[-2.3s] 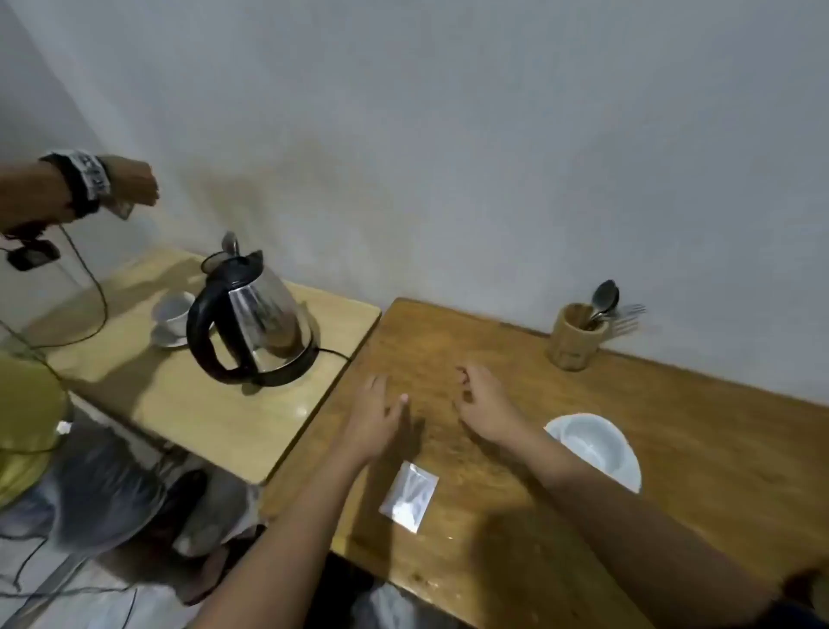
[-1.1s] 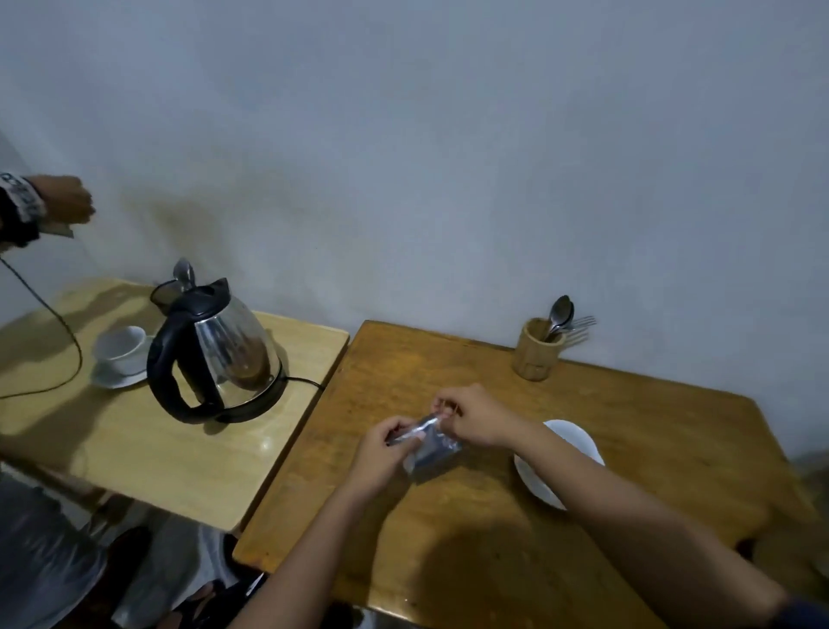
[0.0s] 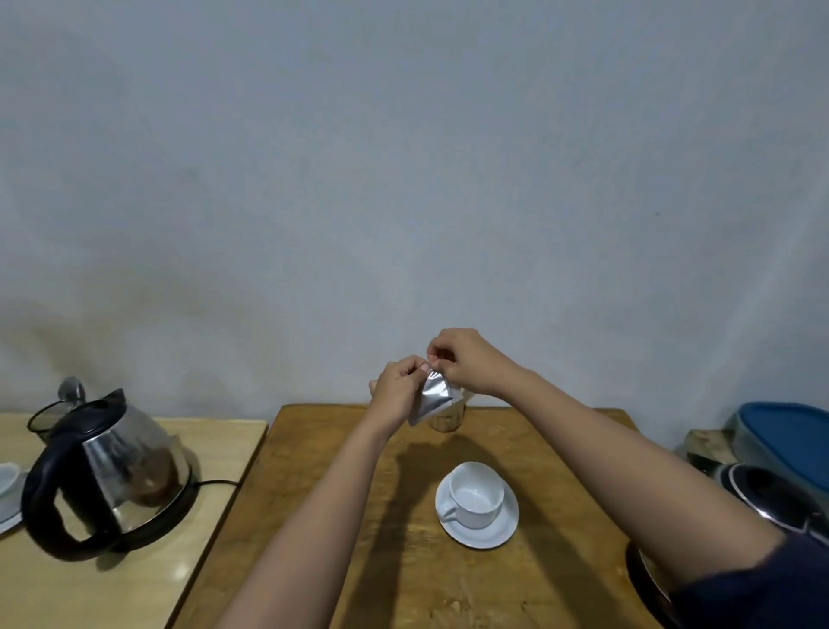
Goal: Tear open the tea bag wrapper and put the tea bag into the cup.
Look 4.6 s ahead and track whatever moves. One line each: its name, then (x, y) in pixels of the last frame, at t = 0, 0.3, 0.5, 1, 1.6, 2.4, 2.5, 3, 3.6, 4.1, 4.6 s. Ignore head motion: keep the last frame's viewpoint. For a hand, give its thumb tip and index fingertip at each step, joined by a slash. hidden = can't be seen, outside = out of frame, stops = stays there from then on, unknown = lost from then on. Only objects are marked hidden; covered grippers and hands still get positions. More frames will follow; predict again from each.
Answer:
silver foil sachet: (434, 396) (424, 399) (418, 399) (400, 404) (401, 399) (348, 404) (345, 405) (361, 420) (358, 434) (272, 488) (299, 511)
narrow silver foil strip: hidden hidden hidden hidden hidden (378, 406) (376, 407) (366, 378) (375, 384) (381, 502) (359, 577)
left hand: (425, 363)/(440, 382) (413, 370)/(424, 385) (407, 373)/(417, 387) (395, 375)/(403, 392) (400, 374)/(410, 378) (343, 384)/(348, 387) (339, 384)/(345, 388) (366, 406)/(368, 392) (354, 409)/(355, 406) (271, 465)/(276, 470) (294, 493)/(295, 500)
right hand: (436, 361)/(433, 369) (424, 366)/(418, 371) (422, 368)/(415, 372) (410, 380)/(404, 386) (411, 364)/(405, 367) (374, 393)/(370, 400) (372, 393)/(367, 401) (373, 357)/(367, 362) (398, 360)/(386, 363) (388, 478)/(380, 485) (363, 541)/(363, 548)

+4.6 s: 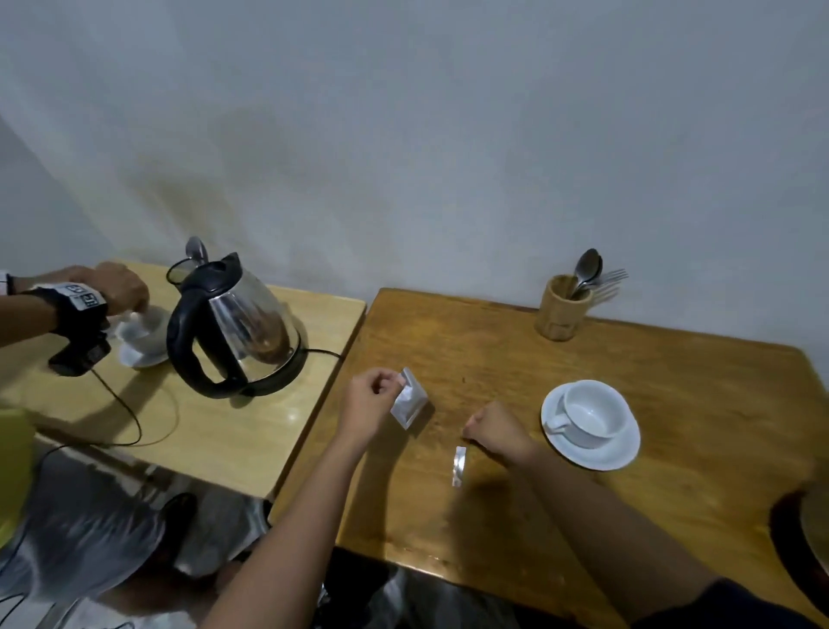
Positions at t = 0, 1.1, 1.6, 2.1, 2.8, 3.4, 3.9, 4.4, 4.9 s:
silver foil sachet: (408, 399) (634, 394) (606, 398) (599, 397) (602, 395) (605, 394) (607, 388) (523, 384) (450, 465)
left hand: (402, 380)/(402, 386) (630, 377)/(630, 371) (596, 389)/(601, 392) (592, 388)/(594, 396) (600, 378)/(605, 383) (604, 379)/(604, 383) (604, 377)/(603, 381) (509, 392)/(507, 396) (440, 477)/(431, 480)
right hand: (465, 435)/(465, 442) (652, 393)/(651, 392) (627, 395)/(632, 402) (625, 391)/(620, 399) (627, 392)/(622, 398) (630, 394)/(630, 399) (629, 398)/(626, 395) (547, 385)/(555, 376) (472, 471)/(471, 464)

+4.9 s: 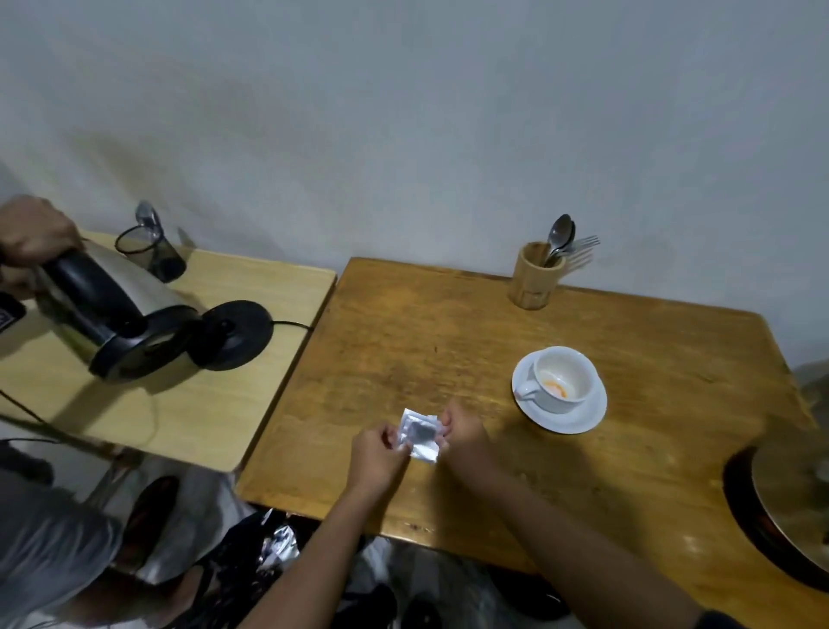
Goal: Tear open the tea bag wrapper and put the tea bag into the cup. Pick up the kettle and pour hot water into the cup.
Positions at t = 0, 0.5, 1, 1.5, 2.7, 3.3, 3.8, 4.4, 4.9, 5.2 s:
silver foil sachet: (420, 434) (417, 439) (415, 437) (400, 432) stops
steel electric kettle with black handle: (797, 493) (797, 493) (797, 493) (797, 493) outside (728, 403) (665, 393) (679, 378) stops
left hand: (409, 446)/(399, 449) (409, 448)/(405, 426) (411, 450)/(406, 430) (508, 389)/(500, 384) (534, 381)/(531, 375) (533, 376)/(536, 377) (530, 376)/(532, 371) stops
right hand: (440, 439)/(440, 433) (443, 452)/(427, 434) (498, 456)/(490, 438) outside outside outside (751, 281)/(778, 317) (719, 266)/(744, 301) (712, 272)/(736, 305) (712, 269)/(740, 305)

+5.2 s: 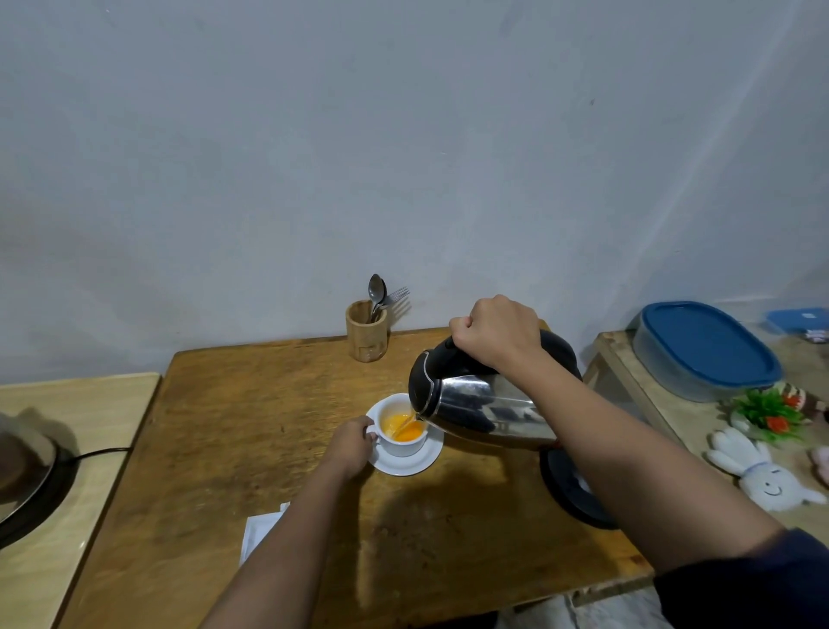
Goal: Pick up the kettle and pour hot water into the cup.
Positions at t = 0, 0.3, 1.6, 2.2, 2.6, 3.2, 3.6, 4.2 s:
right hand: (463, 314)/(483, 339) (460, 317)/(481, 342) (460, 316)/(480, 339) (461, 316)/(478, 342) (457, 319)/(474, 343) (458, 319)/(476, 345) (458, 323)/(476, 347) (458, 330)/(476, 356)

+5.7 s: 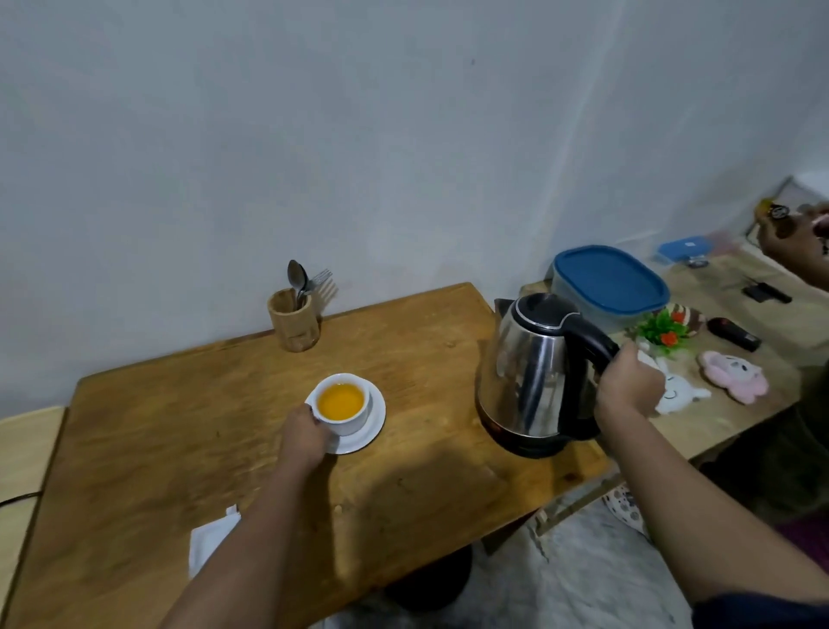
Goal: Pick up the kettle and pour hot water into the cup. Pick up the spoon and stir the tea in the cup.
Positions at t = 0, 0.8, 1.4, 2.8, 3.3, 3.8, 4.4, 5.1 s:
steel electric kettle with black handle: (534, 370) (555, 386) (552, 388) hidden hidden (553, 369) stops
metal spoon: (297, 279) (297, 279) (297, 279) (288, 279) (281, 259) (298, 305) (346, 385) (332, 386)
left hand: (327, 425)/(322, 414) (322, 422)/(317, 418) (319, 420)/(317, 414) (312, 411)/(318, 410) stops
right hand: (631, 347)/(611, 362) (659, 386)/(644, 405) (633, 375)/(632, 364) (293, 297)/(305, 300) (281, 283)/(285, 286) (323, 312)/(325, 315) (374, 369)/(374, 376) (332, 380)/(330, 384)

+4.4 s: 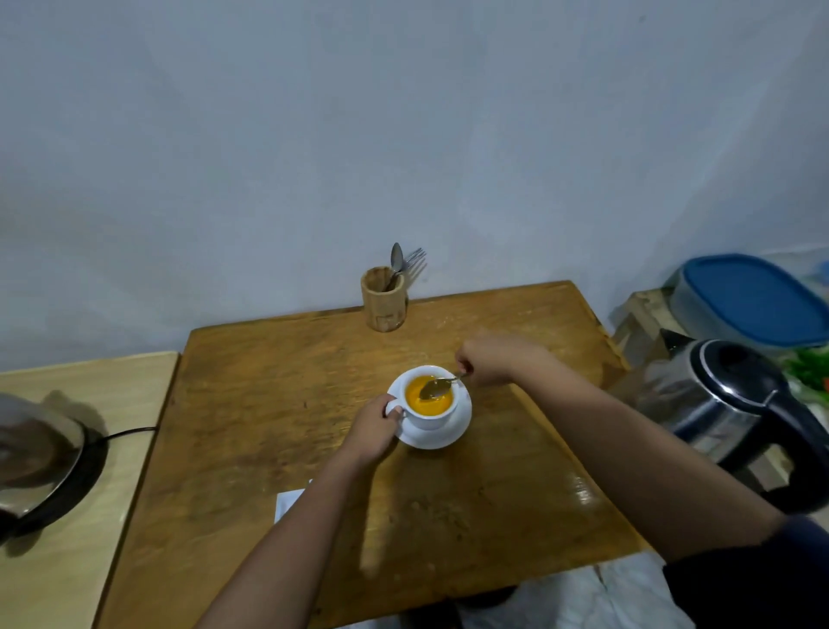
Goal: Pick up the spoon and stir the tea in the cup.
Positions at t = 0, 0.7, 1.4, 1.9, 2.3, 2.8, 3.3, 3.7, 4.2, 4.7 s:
metal spoon: (443, 384) (429, 383) (441, 391) (438, 392) (428, 382) (434, 388) (429, 386) (432, 391) (430, 398) (431, 386)
right hand: (471, 370)/(470, 377) (427, 375)/(423, 378) (430, 371)/(432, 380) (448, 357)/(443, 369) (442, 350)/(443, 368) (428, 364)/(428, 373) (428, 383)/(421, 385) (439, 391)/(434, 391) (426, 391)/(437, 401) (424, 378)/(424, 383)

